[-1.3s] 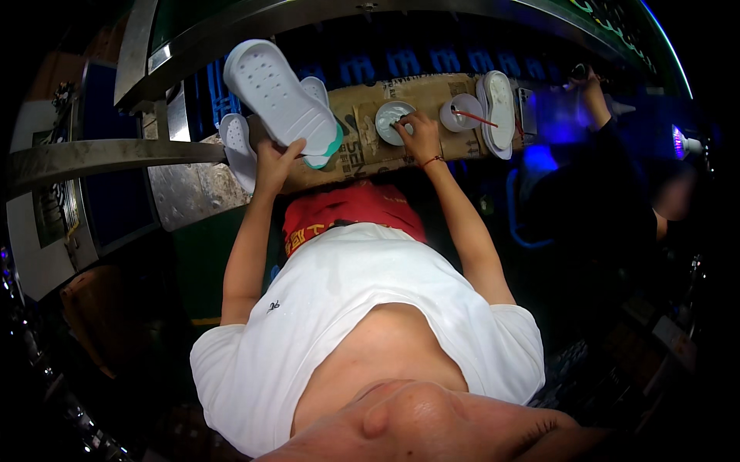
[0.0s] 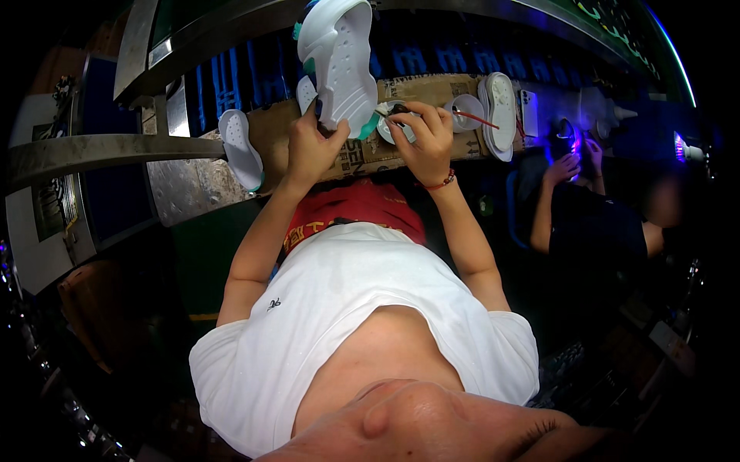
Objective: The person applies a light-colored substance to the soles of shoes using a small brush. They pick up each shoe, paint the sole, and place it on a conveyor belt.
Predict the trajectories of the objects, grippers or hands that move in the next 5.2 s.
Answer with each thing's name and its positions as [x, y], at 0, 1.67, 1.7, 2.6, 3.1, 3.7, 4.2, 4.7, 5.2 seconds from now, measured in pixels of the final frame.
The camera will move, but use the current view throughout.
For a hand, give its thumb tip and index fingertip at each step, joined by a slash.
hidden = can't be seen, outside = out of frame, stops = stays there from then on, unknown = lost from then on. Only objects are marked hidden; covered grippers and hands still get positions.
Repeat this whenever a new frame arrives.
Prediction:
small brush: [385, 117] [446, 126] [445, 127] [412, 133] [398, 137] [399, 129] [396, 123] [398, 118] [403, 116]
white sole with teal toe: [341, 64] outside outside outside stops
white sole with teal toe: [306, 95] [306, 95] [306, 95] [306, 95] [310, 117] [283, 125] [282, 127] [280, 124] [297, 106]
left hand: [345, 122]/[333, 102] outside outside outside [307, 153]/[292, 141] [299, 150]/[294, 131] [306, 149]/[299, 143] [304, 143]/[295, 133] [313, 132]/[301, 112]
right hand: [392, 126]/[395, 119] [448, 138]/[456, 135] [446, 139]/[455, 136] [412, 143]/[418, 138] [393, 141]/[397, 139] [395, 132]/[401, 132] [393, 126]/[397, 125] [392, 121]/[397, 120] [394, 119]/[399, 121]

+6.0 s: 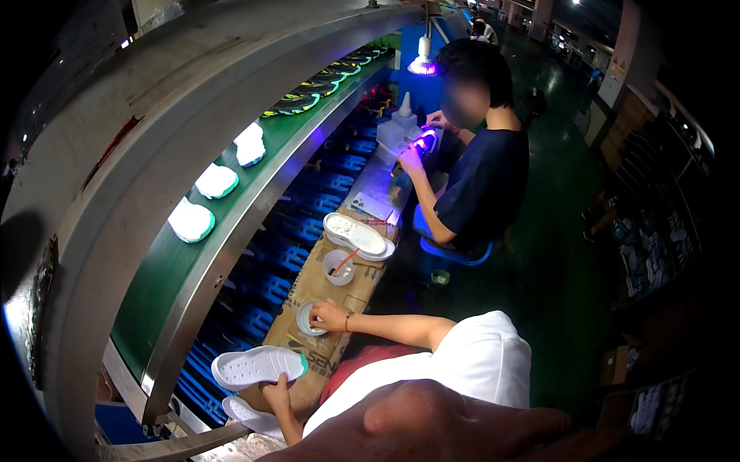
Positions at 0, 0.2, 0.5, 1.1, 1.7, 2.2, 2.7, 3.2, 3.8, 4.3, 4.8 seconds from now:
white sole with teal toe: [259, 366] [261, 366] [265, 366] [270, 367] [270, 367] [270, 368] [273, 368] stops
left hand: [284, 374]/[269, 367] [286, 374]/[270, 367] [290, 375]/[275, 367] [294, 376]/[282, 367] [292, 377]/[280, 369] [294, 378]/[283, 369] [295, 379]/[285, 371] [297, 379]/[289, 373] stops

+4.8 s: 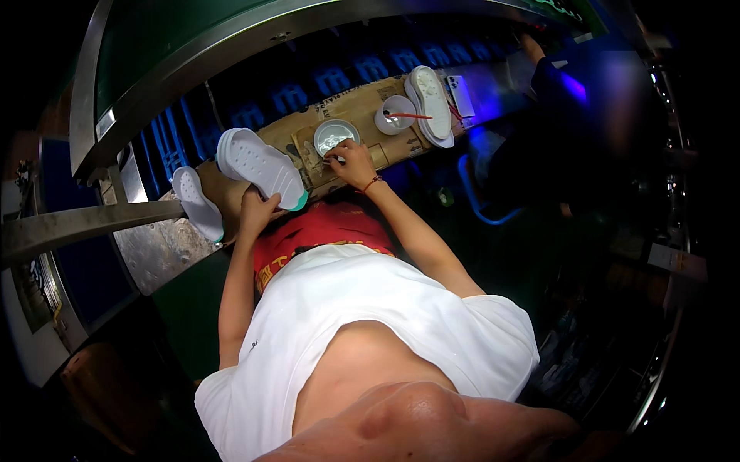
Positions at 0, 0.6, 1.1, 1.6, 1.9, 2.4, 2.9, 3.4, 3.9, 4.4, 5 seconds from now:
small brush: [333, 158] [336, 144] [340, 143] [304, 160] [300, 164] [313, 145] [302, 160] [314, 143] [313, 150] [306, 158] [372, 120]
white sole with teal toe: [262, 167] [248, 167] [246, 155] [245, 146] [247, 149] [250, 145] [251, 141] [255, 138] [254, 137] [254, 137] [294, 85]
left hand: [276, 194]/[268, 183] [267, 190]/[258, 186] [271, 176]/[262, 171] [277, 160]/[264, 150] [280, 161]/[264, 148] [280, 158]/[265, 145] [281, 156]/[265, 142] [285, 156]/[269, 141] [285, 154]/[269, 138] [285, 153]/[270, 139] [307, 124]/[288, 93]
right hand: [331, 160]/[329, 157] [331, 147]/[331, 144] [335, 144]/[335, 140] [310, 165]/[306, 158] [307, 164]/[304, 158] [318, 147]/[313, 140] [312, 158]/[307, 151] [321, 146]/[317, 138] [322, 148]/[316, 141] [317, 154]/[312, 147] [375, 130]/[376, 120]

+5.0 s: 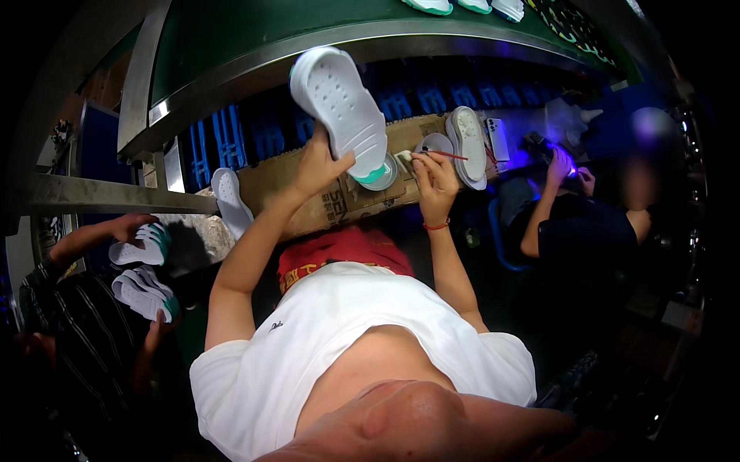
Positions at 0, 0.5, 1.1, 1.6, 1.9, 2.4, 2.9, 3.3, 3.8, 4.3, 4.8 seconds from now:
small brush: [410, 156] [414, 181] [380, 178] [374, 164] [373, 164] [373, 163] [377, 164] [359, 176] [352, 176] [361, 159] [359, 170]
white sole with teal toe: [342, 113] outside outside stops
white sole with teal toe: [231, 202] [231, 202] [231, 202] [234, 206] [235, 195] [246, 189] [274, 153] [294, 136] [302, 133] [309, 128] [314, 126]
left hand: [350, 150]/[336, 118] [349, 1]/[345, 8] [276, 204]/[248, 195] [242, 231]/[242, 235] [238, 219]/[238, 216] [270, 215]/[258, 197] [290, 179]/[279, 162] [317, 170]/[307, 156] [323, 170]/[314, 157] stops
right hand: [412, 165]/[414, 157] [420, 187]/[422, 178] [384, 184]/[383, 178] [374, 166]/[373, 163] [367, 169]/[366, 166] [369, 168]/[368, 164] [377, 163]/[377, 159] [368, 171]/[364, 164] [359, 174]/[355, 167] [365, 168]/[362, 161] [366, 171]/[361, 164]

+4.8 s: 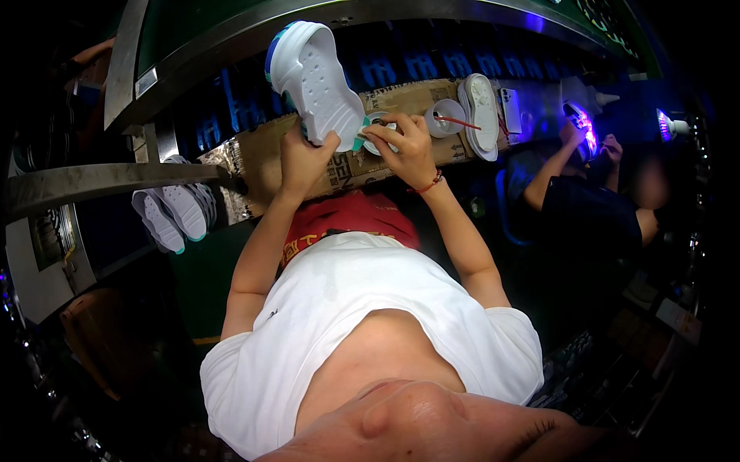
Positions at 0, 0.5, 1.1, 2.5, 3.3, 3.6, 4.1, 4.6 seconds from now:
small brush: [367, 135] [408, 115] [436, 128] [349, 163] [384, 148] [380, 131] [380, 131] [367, 142]
white sole with teal toe: [318, 87] [351, 76] outside outside hidden hidden hidden hidden
stack of white soles: [193, 208] [193, 208] [193, 208] [210, 231] [313, 131] [318, 120] stops
white sole with teal toe: [185, 211] [185, 211] [185, 211] [201, 241] [305, 136] [305, 139] [272, 137] [291, 117]
left hand: [333, 133]/[322, 119] [356, 120]/[344, 94] [385, 9]/outside [229, 263]/[225, 258] [302, 172]/[285, 161] [285, 167]/[279, 152] [296, 162]/[293, 153] [319, 142]/[308, 131]
right hand: [374, 136]/[370, 129] [416, 125]/[417, 116] [445, 136]/[445, 129] [359, 165]/[354, 158] [385, 149]/[384, 142] [377, 137]/[377, 134] [376, 136]/[376, 133] [375, 142]/[373, 135]

